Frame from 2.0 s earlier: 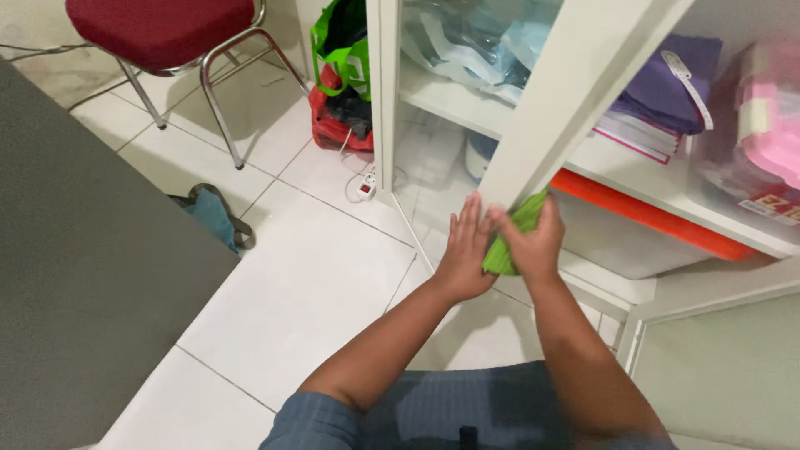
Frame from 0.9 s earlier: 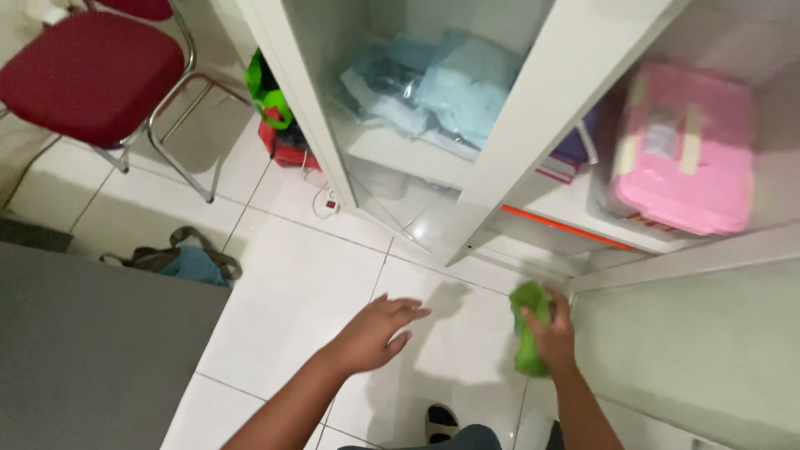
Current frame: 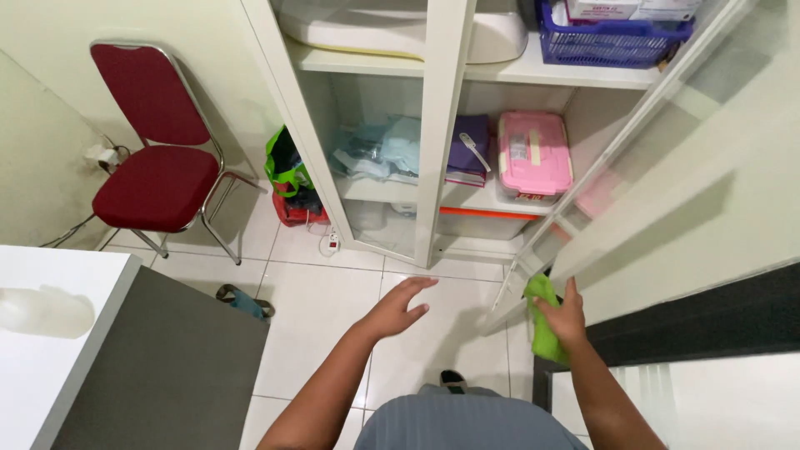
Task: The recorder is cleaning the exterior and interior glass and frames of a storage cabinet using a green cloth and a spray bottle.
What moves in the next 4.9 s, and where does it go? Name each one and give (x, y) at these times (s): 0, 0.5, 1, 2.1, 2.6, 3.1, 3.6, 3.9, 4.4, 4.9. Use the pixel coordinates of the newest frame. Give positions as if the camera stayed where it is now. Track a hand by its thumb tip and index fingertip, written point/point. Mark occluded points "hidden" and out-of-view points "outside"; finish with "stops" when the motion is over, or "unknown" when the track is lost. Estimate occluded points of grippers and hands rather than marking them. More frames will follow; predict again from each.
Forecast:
green cleaning cloth: (544, 319) (484, 215) (465, 179) (475, 237) (478, 248) (509, 183) (490, 140) (488, 134) (505, 189) (468, 224)
white-framed glass cabinet door without lock: (375, 138) (363, 100) (343, 82) (386, 84) (381, 85) (374, 78) (373, 78) (374, 77) (376, 90) (383, 91)
white-framed glass cabinet door with lock: (650, 188) (582, 98) (543, 81) (566, 137) (580, 147) (598, 91) (587, 67) (590, 63) (556, 110) (556, 110)
cabinet keys with black heads: hidden (464, 238) (464, 238) (468, 167) (469, 175) (435, 49) (435, 49) (435, 49) (435, 49) (458, 126)
left hand: (426, 305)/(435, 279) (466, 166)/(454, 115) (431, 106)/(413, 64) (461, 82)/(491, 62) (471, 131)/(477, 99) (479, 98)/(480, 62) (485, 88)/(475, 43) (486, 84)/(488, 44) (488, 66)/(529, 49) (488, 82)/(528, 68)
right hand: (536, 296)/(573, 274) (487, 200)/(528, 180) (465, 161)/(487, 138) (459, 220)/(469, 201) (462, 234)/(470, 220) (498, 160)/(543, 140) (482, 117)/(521, 79) (484, 108)/(519, 67) (511, 161)/(514, 156) (472, 187)/(467, 193)

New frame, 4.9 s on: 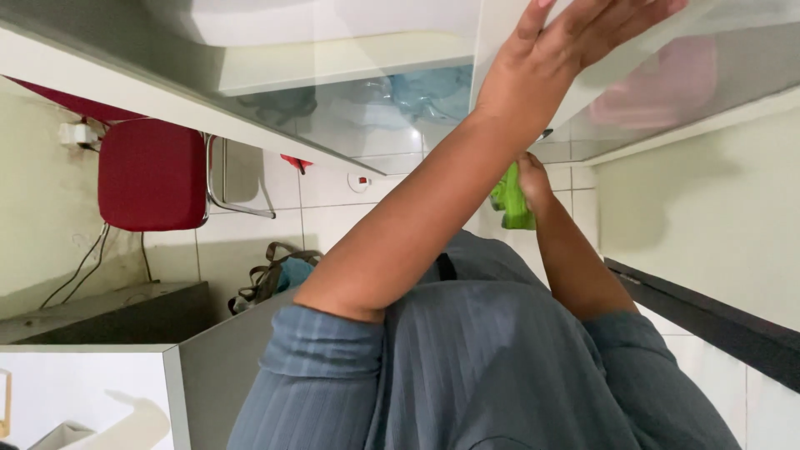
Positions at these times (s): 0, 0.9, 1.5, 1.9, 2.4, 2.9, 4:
green cleaning cloth: (512, 200) (568, 183) (523, 223) (443, 262) (258, 413) outside (387, 282)
spray bottle with red and white trigger: hidden hidden hidden outside outside outside (441, 307)
white-framed glass cabinet door without lock: (362, 87) (357, 74) (300, 174) stops
cabinet keys with black heads: (506, 213) (523, 156) (499, 182) stops
left hand: (554, 35)/(652, 27) (544, 33)/(645, 22) (497, 139)/(547, 77) (420, 295)/(398, 254) (255, 412)/(255, 384) outside (396, 283)/(395, 248)
right hand: (516, 149)/(509, 153) (514, 153)/(528, 155) (536, 179)/(525, 183) (446, 224)/(430, 230) (245, 377)/(226, 348) outside/(30, 448) (486, 238)/(512, 153)

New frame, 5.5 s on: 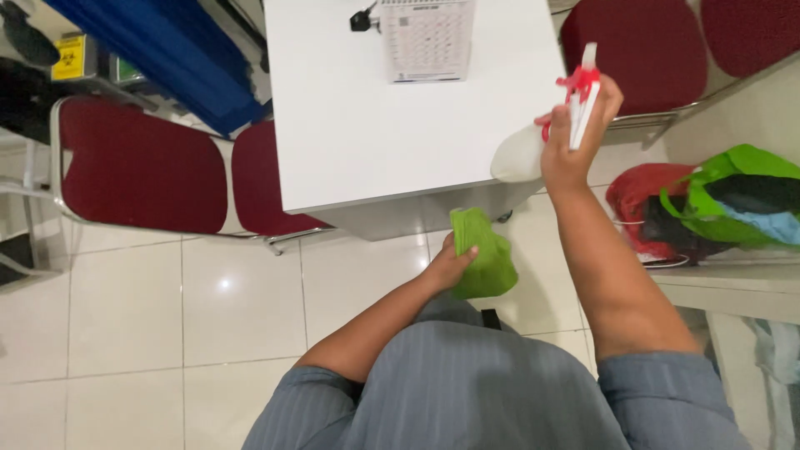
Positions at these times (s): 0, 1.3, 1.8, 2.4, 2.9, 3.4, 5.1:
green cleaning cloth: (482, 256) (783, 444) outside outside outside outside hidden
spray bottle with red and white trigger: (538, 140) (409, 35) stops
left hand: (478, 254)/(477, 233) outside outside outside outside outside outside
right hand: (563, 106)/(584, 69) outside outside outside outside outside unknown

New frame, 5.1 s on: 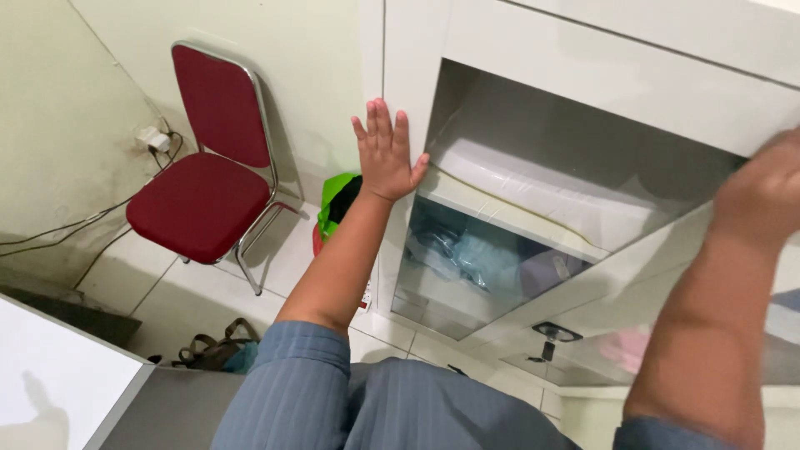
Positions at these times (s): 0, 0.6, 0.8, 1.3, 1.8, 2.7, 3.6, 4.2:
green cleaning cloth: hidden (457, 61) (406, 115) (435, 235) (548, 77) (583, 64) (549, 92) (488, 240)
left hand: (426, 150)/(399, 110) (424, 178)/(396, 133) (385, 188)/(349, 148) (380, 203)/(345, 162) (373, 208)/(339, 169) (382, 220)/(350, 182) (413, 244)/(386, 205) (440, 276)/(412, 239)
right hand: (780, 114)/(744, 130) (365, 38)/outside (370, 124)/(358, 78) (410, 247)/(398, 233) (467, 75)/(476, 52) (528, 80)/(538, 45) (514, 97)/(532, 57) (468, 248)/(452, 231)

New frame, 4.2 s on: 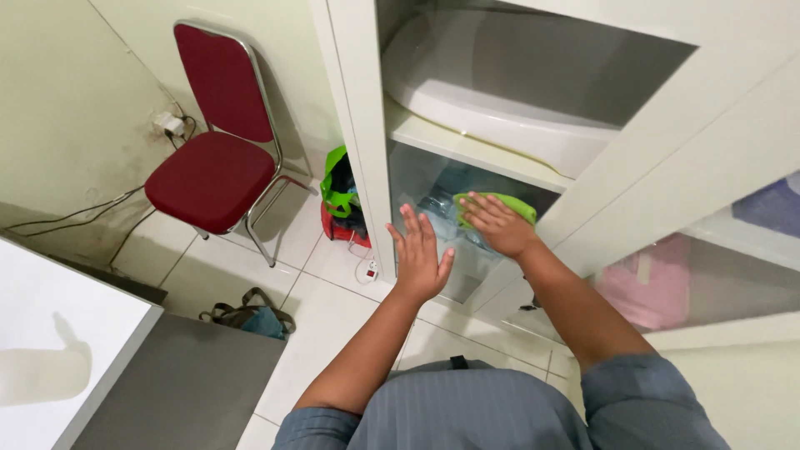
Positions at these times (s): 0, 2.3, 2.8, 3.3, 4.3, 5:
green cleaning cloth: (500, 209) hidden (564, 250) (597, 220) (724, 109) outside
left hand: (454, 249)/(423, 213) (531, 276)/(516, 233) (537, 276)/(526, 232) (549, 275)/(538, 230) (499, 274)/(492, 235) (492, 269)/(479, 229)

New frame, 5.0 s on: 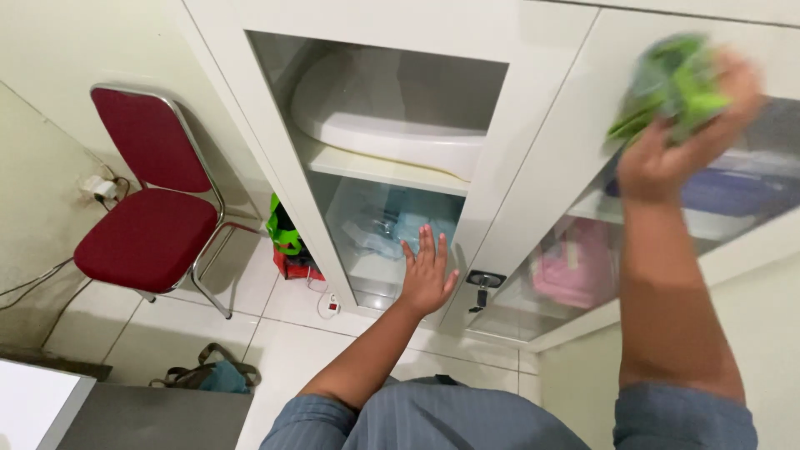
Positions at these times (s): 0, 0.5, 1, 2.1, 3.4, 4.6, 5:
green cleaning cloth: (672, 87) (410, 21) (218, 52) (498, 156) (386, 152) (448, 265) (474, 136)
left hand: (455, 270)/(438, 233) (376, 252)/(352, 217) (276, 236)/(238, 205) (250, 240)/(222, 205) (257, 252)/(223, 221) (362, 309)/(329, 280) (369, 311)/(335, 282)
right hand: (648, 114)/(677, 85) (399, 23)/outside (216, 67)/(151, 15) (491, 166)/(531, 141) (376, 168)/(338, 161) (439, 272)/(417, 262) (460, 149)/(451, 129)

